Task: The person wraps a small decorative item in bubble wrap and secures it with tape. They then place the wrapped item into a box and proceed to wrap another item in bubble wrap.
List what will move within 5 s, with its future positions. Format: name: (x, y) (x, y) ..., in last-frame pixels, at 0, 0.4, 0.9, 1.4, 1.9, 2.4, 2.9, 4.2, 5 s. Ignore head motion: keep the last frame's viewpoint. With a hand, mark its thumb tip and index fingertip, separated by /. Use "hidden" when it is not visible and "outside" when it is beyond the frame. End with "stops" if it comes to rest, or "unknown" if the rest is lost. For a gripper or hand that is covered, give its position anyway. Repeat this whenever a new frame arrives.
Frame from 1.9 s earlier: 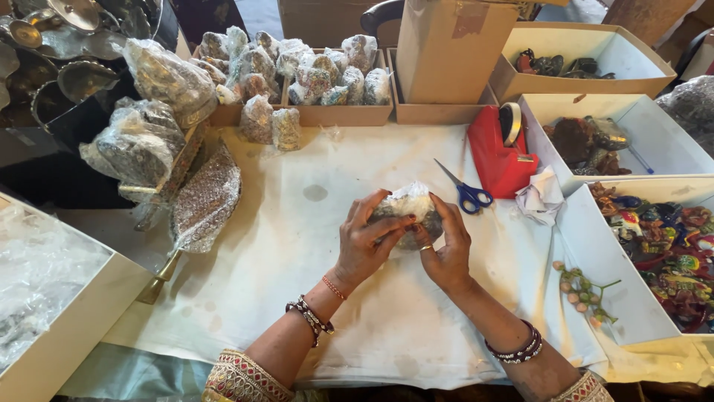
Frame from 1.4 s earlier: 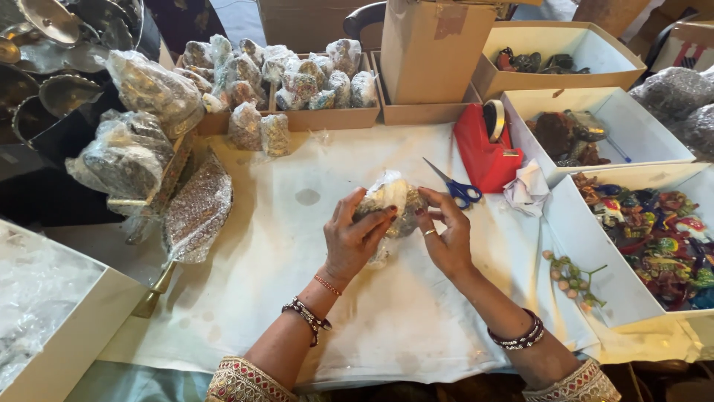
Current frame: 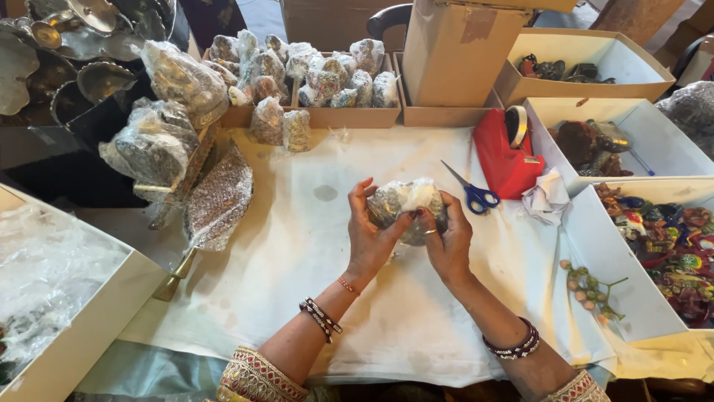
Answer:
left hand: (409, 216)/(376, 183) (407, 219)/(381, 201) stops
right hand: (422, 210)/(431, 194) (417, 216)/(426, 197) (503, 163)/(504, 160) (528, 153)/(533, 156) (530, 150)/(530, 153) (536, 171)/(537, 174) (535, 179)/(535, 181) (413, 217)/(421, 209) (411, 219)/(417, 214)

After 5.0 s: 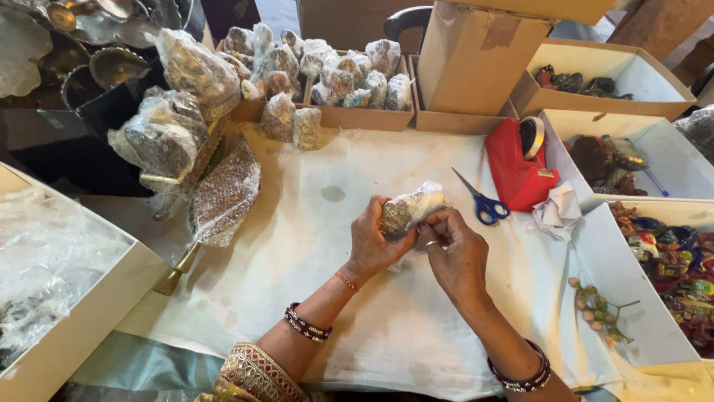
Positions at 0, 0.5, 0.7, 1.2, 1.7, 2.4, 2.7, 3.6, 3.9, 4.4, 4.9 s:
bubble-wrapped brass ornament: (413, 213) (413, 213) (414, 210) (404, 207) (399, 205) (408, 211) (417, 211) (423, 197) (405, 191) (430, 197) (418, 210)
left hand: (417, 229)/(394, 206) (416, 220)/(392, 208) (414, 217)/(390, 208) (398, 202)/(378, 203) (390, 199)/(372, 200) (401, 206)/(380, 200) (405, 211)/(389, 203) (406, 214)/(398, 203) (384, 199)/(378, 196) (395, 211)/(390, 205) (378, 195)/(372, 184)
right hand: (423, 228)/(429, 223) (423, 227)/(434, 225) (421, 225)/(438, 227) (413, 224)/(444, 218) (414, 224)/(420, 215) (431, 221)/(430, 215) (442, 216)/(447, 207) (481, 198)/(486, 186) (461, 197)/(448, 189) (439, 212)/(478, 174) (424, 227)/(439, 199)

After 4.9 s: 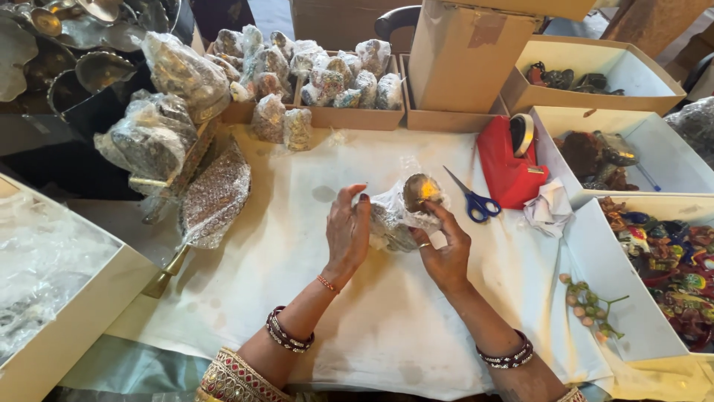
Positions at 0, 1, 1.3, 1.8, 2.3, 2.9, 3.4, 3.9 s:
bubble-wrapped brass ornament: (405, 212) (399, 214) (402, 214) (406, 215) (395, 214) (402, 218) (391, 218) (388, 226)
left hand: (364, 198)/(358, 187) (390, 238)/(395, 227) (386, 222)/(377, 205) (403, 238)/(396, 223) (386, 224)/(381, 218) (390, 220)/(377, 198) (381, 220)/(372, 172) (382, 223)/(394, 195)
right hand: (412, 229)/(426, 200) (412, 241)/(414, 219) (411, 241)/(416, 218) (406, 244)/(427, 219) (426, 233)/(435, 206) (404, 218)/(422, 172) (395, 211)/(409, 194) (403, 215)/(397, 209)

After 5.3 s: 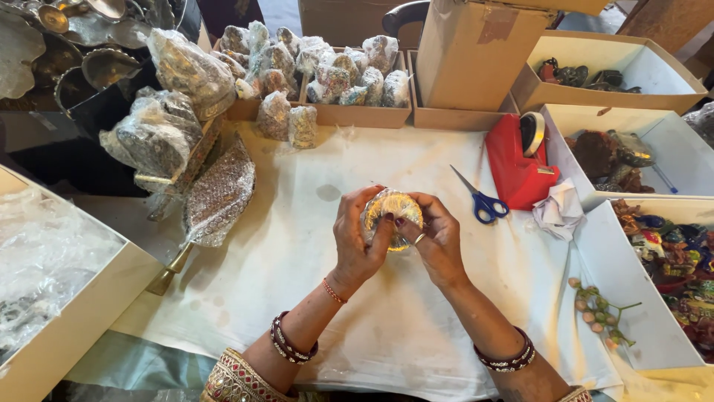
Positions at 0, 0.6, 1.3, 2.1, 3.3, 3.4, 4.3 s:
bubble-wrapped brass ornament: (394, 220) (405, 213) (406, 217) (396, 209) (393, 206) (394, 206) (380, 208)
left hand: (385, 217)/(377, 190) (390, 228)/(394, 206) (392, 225)/(403, 190) (387, 217)/(394, 197) (386, 214)/(395, 199) (387, 215)/(396, 201) (365, 208)/(376, 197)
right hand: (401, 221)/(403, 198) (427, 205)/(427, 188) (414, 217)/(417, 193) (403, 228)/(403, 211) (394, 234)/(402, 213) (399, 236)/(404, 213) (437, 192)/(443, 183)

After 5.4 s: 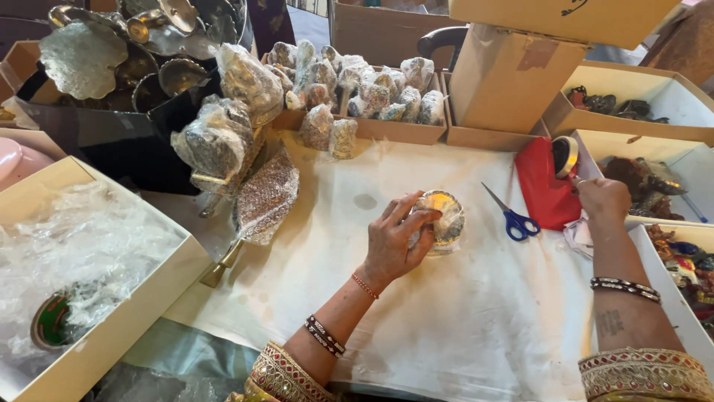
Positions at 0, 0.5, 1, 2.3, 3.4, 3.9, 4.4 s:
bubble-wrapped brass ornament: (438, 220) (437, 219) (434, 221) (434, 221) (429, 219) (426, 220) (420, 218)
left hand: (425, 227)/(434, 215) (423, 225)/(433, 214) (423, 224)/(433, 213) (423, 225)/(432, 213) (423, 223)/(428, 211) (419, 218)/(424, 207) (409, 213)/(413, 198)
right hand: (573, 180)/(582, 188) (592, 192)/(596, 198) (580, 213)/(575, 218) (579, 221)/(577, 224) (437, 225)/(448, 229) (433, 224)/(445, 228) (434, 224)/(464, 232)

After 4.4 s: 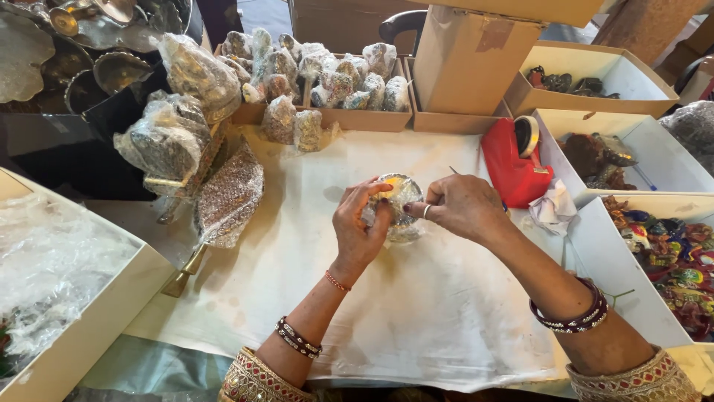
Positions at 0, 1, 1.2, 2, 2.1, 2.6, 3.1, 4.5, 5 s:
bubble-wrapped brass ornament: (394, 207) (379, 201) (370, 198) (385, 213) (389, 217) (403, 220) (406, 235) (425, 188) (430, 186)
left hand: (382, 202)/(385, 187) (358, 191)/(361, 178) (346, 186)/(349, 174) (338, 179)/(355, 182) (340, 180)/(364, 185) (379, 197)/(380, 208) (390, 213)/(394, 223) (397, 221)/(402, 228) (402, 220)/(405, 220)
right hand: (408, 212)/(437, 217) (439, 208)/(429, 210) (401, 241)/(403, 219) (424, 225)/(422, 225) (427, 222)/(423, 223) (463, 214)/(439, 216) (428, 236)/(422, 205) (444, 206)/(437, 213) (421, 220)/(432, 198)

